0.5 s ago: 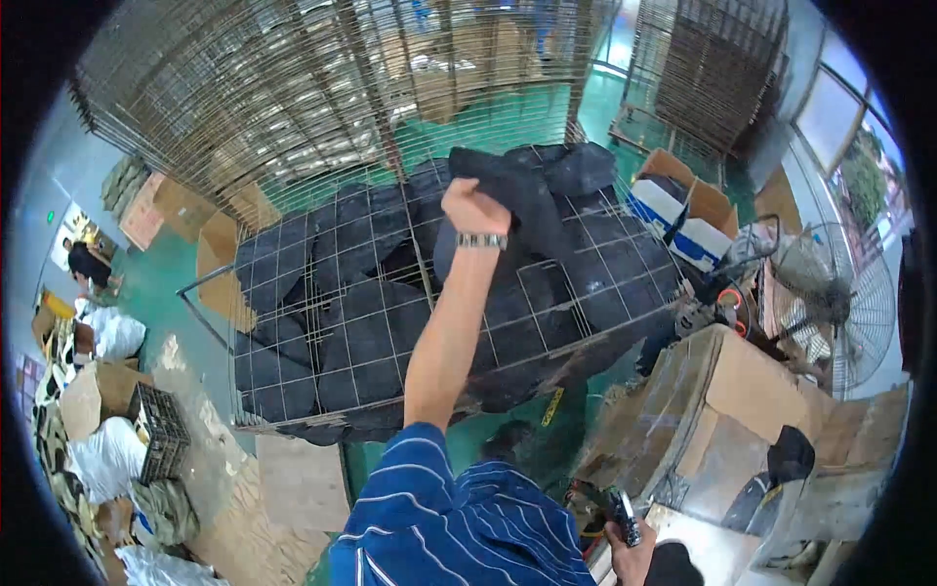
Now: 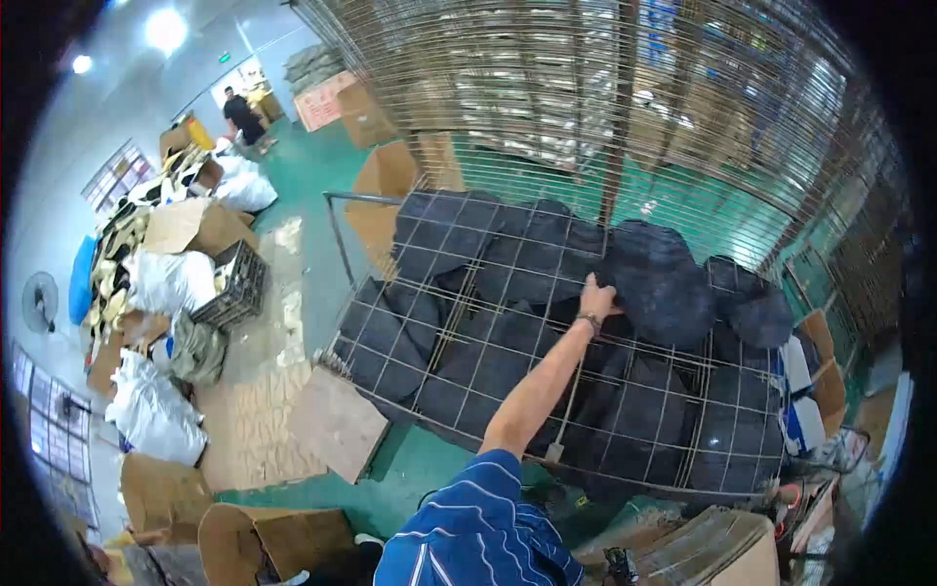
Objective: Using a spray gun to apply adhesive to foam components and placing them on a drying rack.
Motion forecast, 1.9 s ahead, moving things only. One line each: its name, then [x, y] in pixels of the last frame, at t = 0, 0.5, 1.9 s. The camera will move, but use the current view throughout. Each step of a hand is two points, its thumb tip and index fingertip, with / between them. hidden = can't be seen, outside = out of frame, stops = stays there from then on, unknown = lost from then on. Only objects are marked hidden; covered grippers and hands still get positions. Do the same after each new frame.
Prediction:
metal spray gun: [619, 565] [619, 559] [623, 542]
left hand: [618, 288]/[611, 275] [631, 332]/[622, 294] [625, 342]/[609, 302]
right hand: [616, 549]/[637, 538] [618, 551]/[642, 539] [597, 547]/[636, 557]

